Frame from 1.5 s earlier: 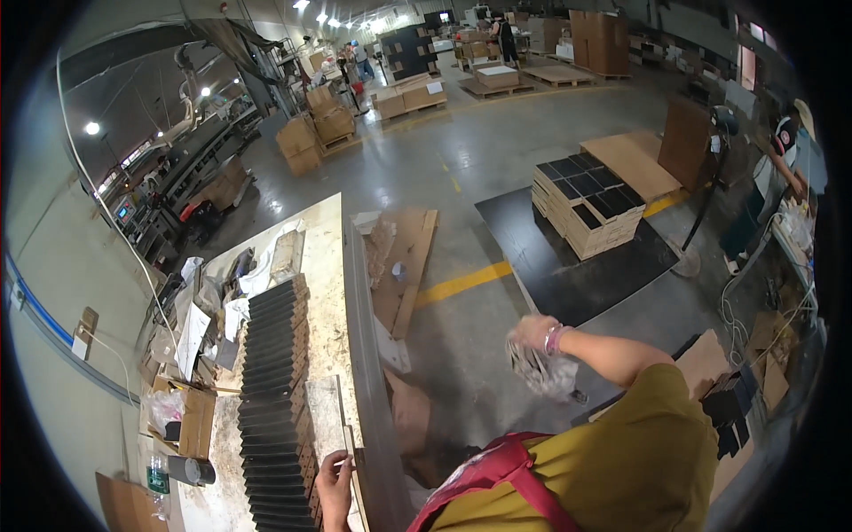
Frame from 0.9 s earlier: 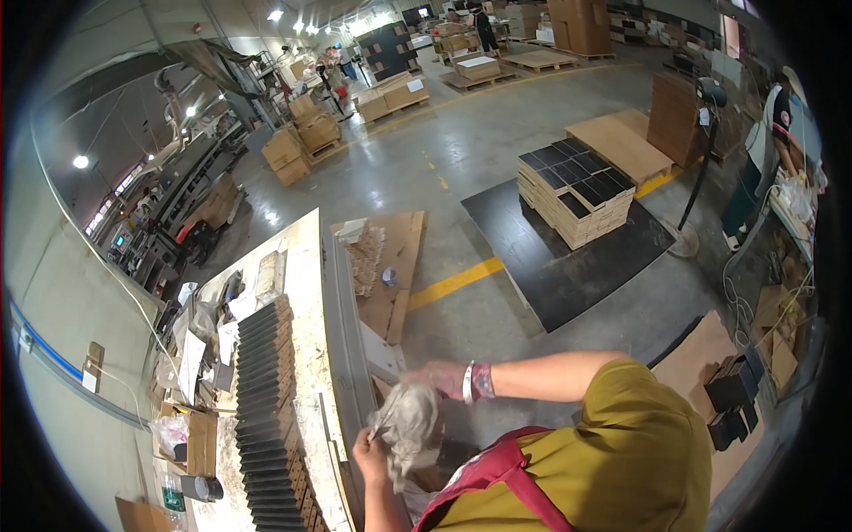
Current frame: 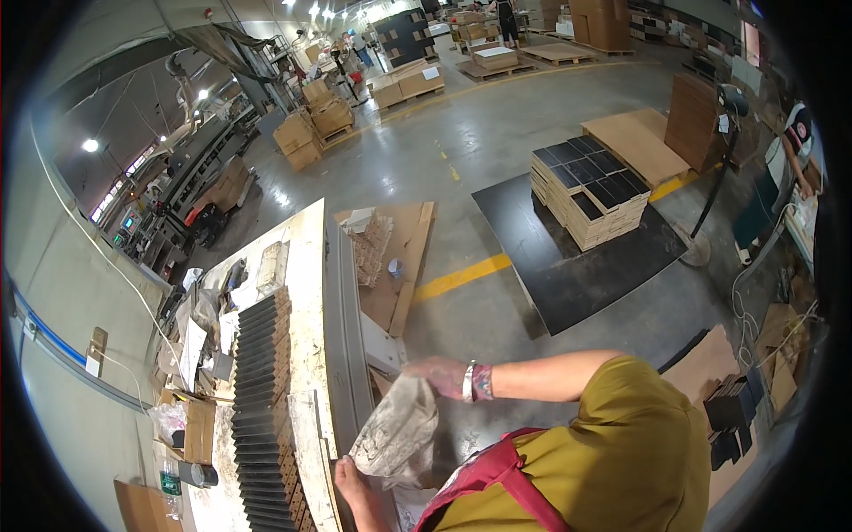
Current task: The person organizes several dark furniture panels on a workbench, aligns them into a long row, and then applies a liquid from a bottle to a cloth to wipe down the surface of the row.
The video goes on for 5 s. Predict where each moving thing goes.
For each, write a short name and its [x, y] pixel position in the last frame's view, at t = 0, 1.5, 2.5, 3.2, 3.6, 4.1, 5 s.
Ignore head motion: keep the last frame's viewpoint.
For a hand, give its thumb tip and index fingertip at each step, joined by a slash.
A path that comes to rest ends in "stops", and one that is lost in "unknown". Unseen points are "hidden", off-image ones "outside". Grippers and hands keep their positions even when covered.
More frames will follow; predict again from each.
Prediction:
stained grey cloth: [398, 432] [389, 474] [268, 526] [253, 508] [285, 490] [316, 441] [317, 440]
clear bottle of yellowish liquid with white cap: hidden outside outside outside [233, 519] [230, 474] [236, 477]
left hand: [347, 456]/[352, 460] [331, 468]/[347, 455] outside outside [263, 528]/[241, 503] [253, 477]/[250, 449] [261, 489]/[254, 458]
right hand: [402, 367]/[394, 381] [406, 443]/[387, 445] [261, 506]/[260, 517] [248, 497]/[247, 498] [277, 472]/[271, 477] [305, 414]/[296, 419] [305, 408]/[296, 422]

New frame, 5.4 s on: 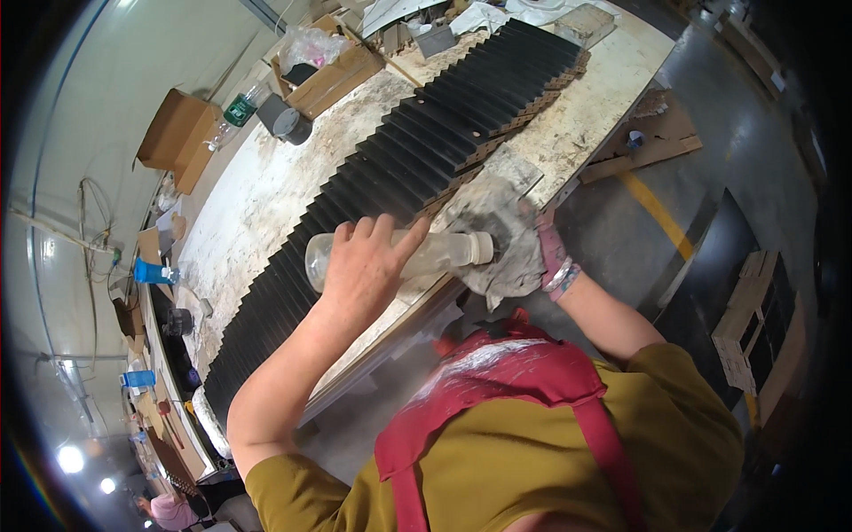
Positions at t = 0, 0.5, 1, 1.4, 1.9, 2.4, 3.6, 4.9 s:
stained grey cloth: [495, 242] [456, 246] [360, 265] [358, 248] [313, 246] [209, 341] [201, 396] [219, 425]
clear bottle of yellowish liquid with white cap: [399, 255] [328, 270] [250, 283] [210, 231] stops
left hand: [394, 259]/[421, 221] [326, 271]/[356, 229] [263, 275]/[263, 247] [226, 229]/[204, 227] [202, 306]/[183, 312] [240, 432]/[254, 443] [263, 419]/[256, 438] [280, 413]/[263, 437]
right hand: [529, 198]/[486, 196] [483, 197]/[440, 199] [371, 217]/[348, 227] [360, 216]/[344, 225] [301, 207]/[288, 224] [187, 316]/[189, 333] [205, 391]/[195, 391] [206, 413]/[209, 413]

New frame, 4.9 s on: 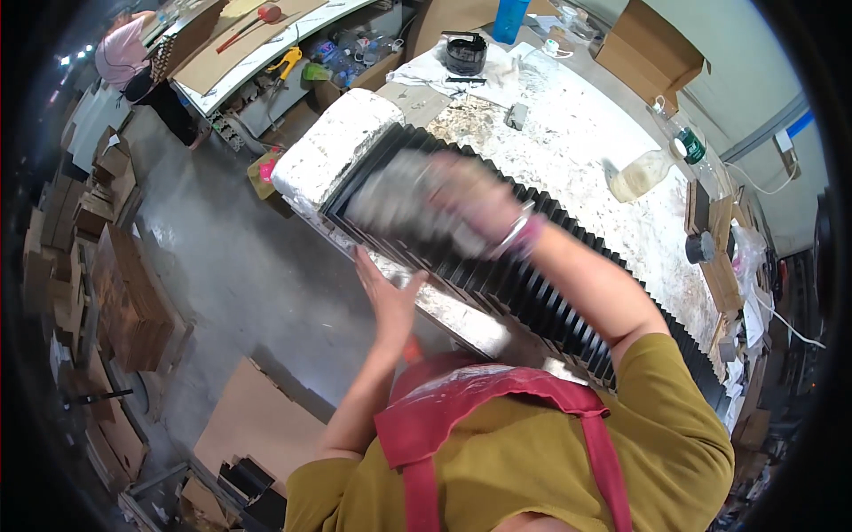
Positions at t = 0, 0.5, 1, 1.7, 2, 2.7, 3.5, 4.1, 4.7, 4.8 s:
stained grey cloth: [406, 199] [424, 204] [428, 119] [492, 238] [535, 195] [479, 304] [552, 180] [517, 345] [625, 246] [585, 282]
left hand: [419, 275]/[359, 245] [450, 283]/[404, 244] [398, 235]/[368, 198] [476, 302]/[440, 257] [492, 317]/[435, 277] [503, 323]/[448, 290] [512, 311]/[502, 274] [518, 342]/[484, 312] [564, 350]/[511, 325] [554, 341]/[508, 318]
right hand: [433, 175]/[421, 172] [448, 213]/[429, 186] [455, 139]/[438, 115] [483, 278]/[466, 244] [532, 206]/[522, 194] [500, 317]/[489, 284] [560, 200]/[549, 184] [535, 346]/[526, 328] [614, 264]/[611, 244] [575, 311]/[567, 291]

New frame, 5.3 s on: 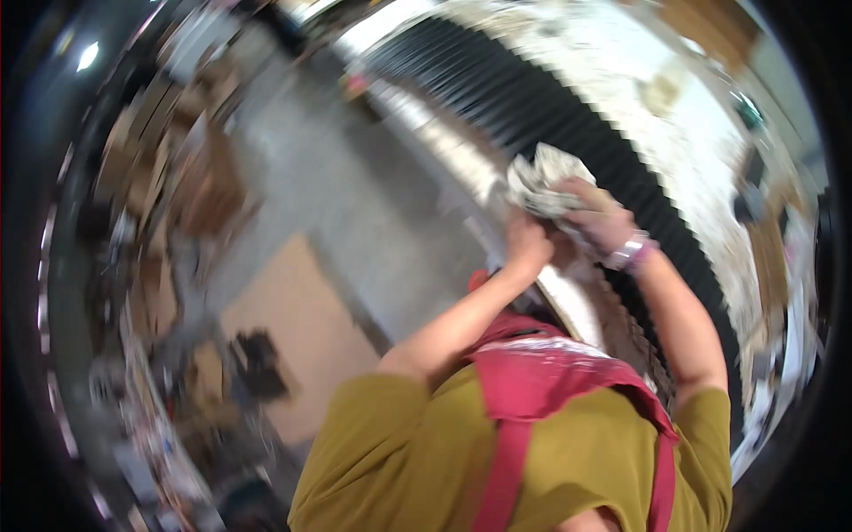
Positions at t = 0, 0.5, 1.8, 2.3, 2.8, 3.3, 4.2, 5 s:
stained grey cloth: [549, 186] [673, 140] [631, 167] [658, 169] [700, 207] [671, 232] [706, 298] [690, 286]
left hand: [555, 242]/[543, 202] [592, 221]/[577, 180] [587, 288]/[542, 234] [597, 295]/[552, 239] [605, 313]/[618, 274] [607, 309]/[619, 276] [607, 311]/[603, 262] [649, 324]/[680, 311]
right hand: [567, 220]/[558, 192] [680, 148]/[673, 129] [625, 187]/[618, 167] [637, 204]/[629, 186] [688, 245]/[688, 217] [676, 236]/[665, 225] [728, 294]/[700, 277] [624, 345]/[669, 321]

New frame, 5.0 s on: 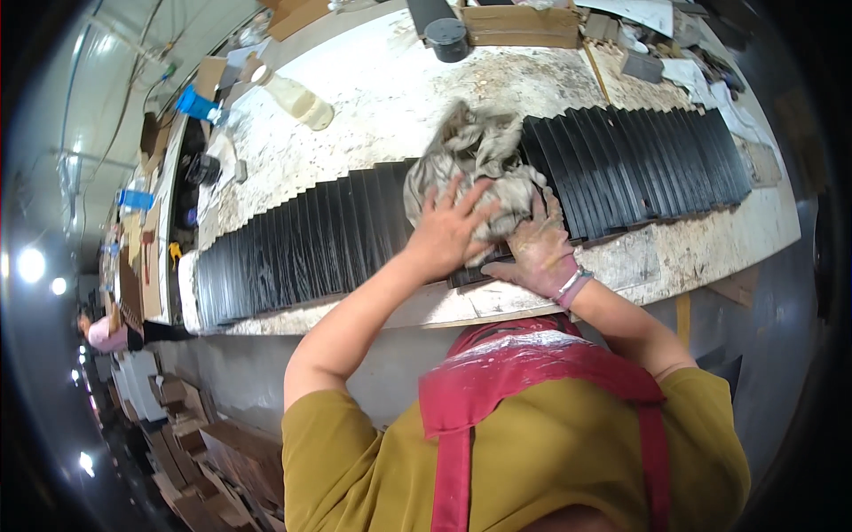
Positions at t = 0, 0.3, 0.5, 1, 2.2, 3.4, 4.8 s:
stained grey cloth: [470, 173] [440, 99] [477, 157] [499, 143] [612, 181] [635, 106] [723, 139]
left hand: [485, 238]/[491, 195] [448, 123]/[439, 116] [491, 184]/[498, 152] [507, 165]/[515, 134] [606, 183]/[622, 154] [642, 114]/[638, 91] [721, 169]/[725, 141]
right hand: [492, 274]/[502, 208] [486, 268]/[495, 203] [489, 273]/[497, 210] [528, 234]/[563, 184] [583, 218]/[628, 184] [675, 201]/[692, 165] [719, 189]/[731, 169]

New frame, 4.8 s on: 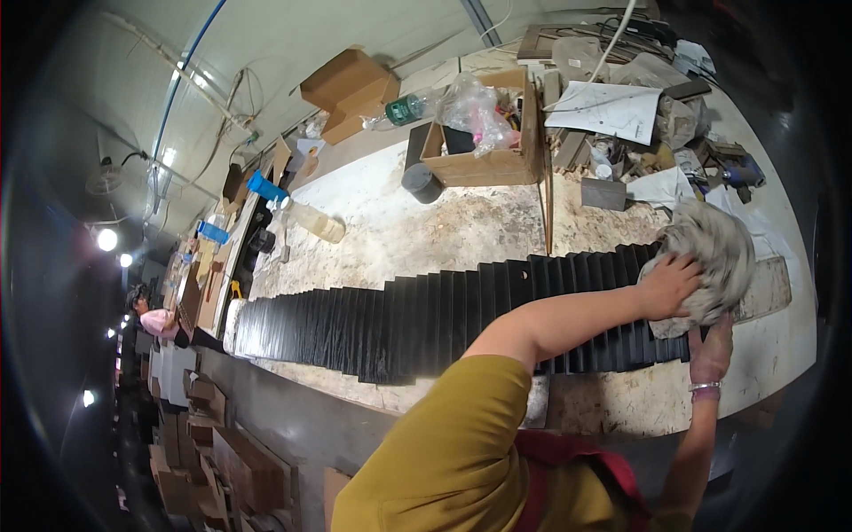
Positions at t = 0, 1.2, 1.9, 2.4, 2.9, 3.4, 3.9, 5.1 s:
stained grey cloth: [703, 266] [737, 341] [680, 415] [660, 289] [657, 294] [720, 310] [718, 320] [668, 451]
left hand: [694, 305]/[705, 268] [694, 265]/[703, 249] [695, 376]/[690, 379] [649, 325]/[667, 292] [641, 315]/[653, 288] [666, 227]/[670, 211] [681, 254]/[694, 241] [671, 292]/[687, 262]
right hand: [696, 326]/[719, 298] [753, 331]/[745, 318] [707, 402]/[704, 377] [658, 316]/[688, 284] [667, 318]/[693, 290] [740, 309]/[744, 287] [710, 330]/[712, 306] [702, 439]/[688, 427]

